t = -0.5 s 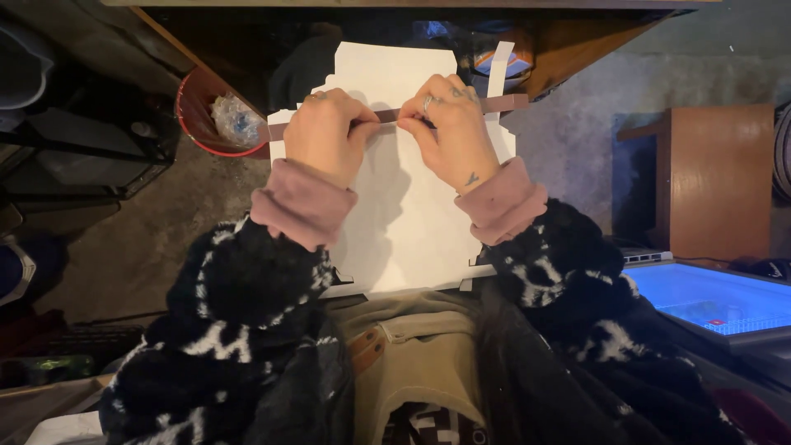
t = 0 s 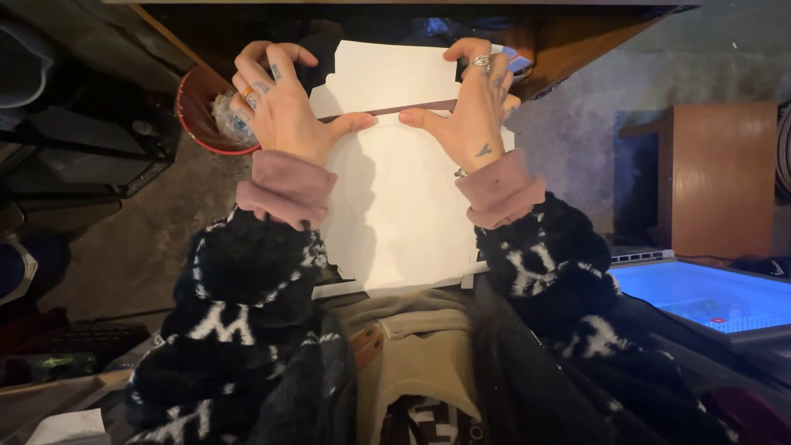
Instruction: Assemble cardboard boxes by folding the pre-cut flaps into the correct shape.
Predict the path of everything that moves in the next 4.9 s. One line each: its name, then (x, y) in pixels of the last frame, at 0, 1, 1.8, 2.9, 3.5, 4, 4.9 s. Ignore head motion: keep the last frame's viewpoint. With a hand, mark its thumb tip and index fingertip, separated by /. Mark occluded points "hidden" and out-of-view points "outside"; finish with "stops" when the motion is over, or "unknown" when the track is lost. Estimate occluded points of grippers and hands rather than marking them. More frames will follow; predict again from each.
white and brown die-cut cardboard box blank: (395, 198) (411, 205) (424, 82) (401, 183) (391, 205) stops
left hand: (377, 120)/(302, 71) (383, 121)/(377, 97) (267, 109)/(269, 134) (358, 126)/(355, 92) (369, 148)/(371, 151) (386, 209)/(371, 138) (363, 141)/(362, 131)
right hand: (400, 118)/(447, 66) (485, 102)/(520, 18) (580, 137)/(575, 99) (435, 133)/(445, 104) (411, 133)/(414, 131) (413, 159)/(383, 125) (412, 134)/(409, 129)

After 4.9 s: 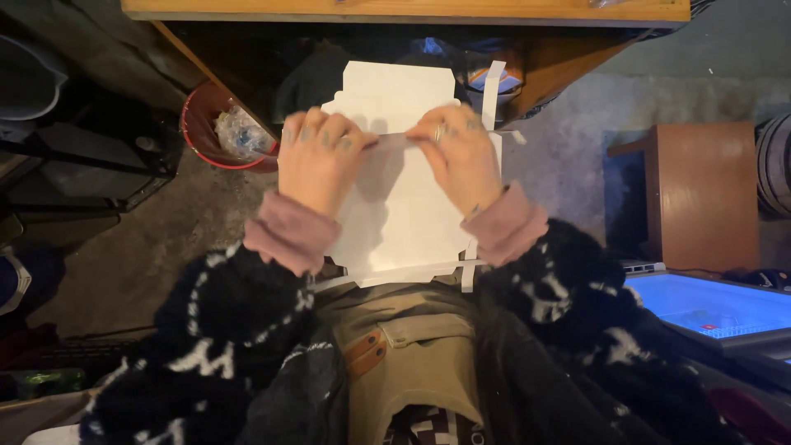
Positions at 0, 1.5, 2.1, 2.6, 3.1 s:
white and brown die-cut cardboard box blank: (395, 205) (394, 204) (392, 203) (396, 201) (399, 185)
left hand: (367, 144)/(367, 134) (371, 153)/(377, 126) (357, 172)/(345, 128) (368, 135)/(368, 118) (375, 109)/(369, 98)
right hand: (413, 137)/(411, 131) (407, 140)/(397, 121) (441, 149)/(428, 116) (418, 123)/(414, 119) (409, 102)/(419, 91)

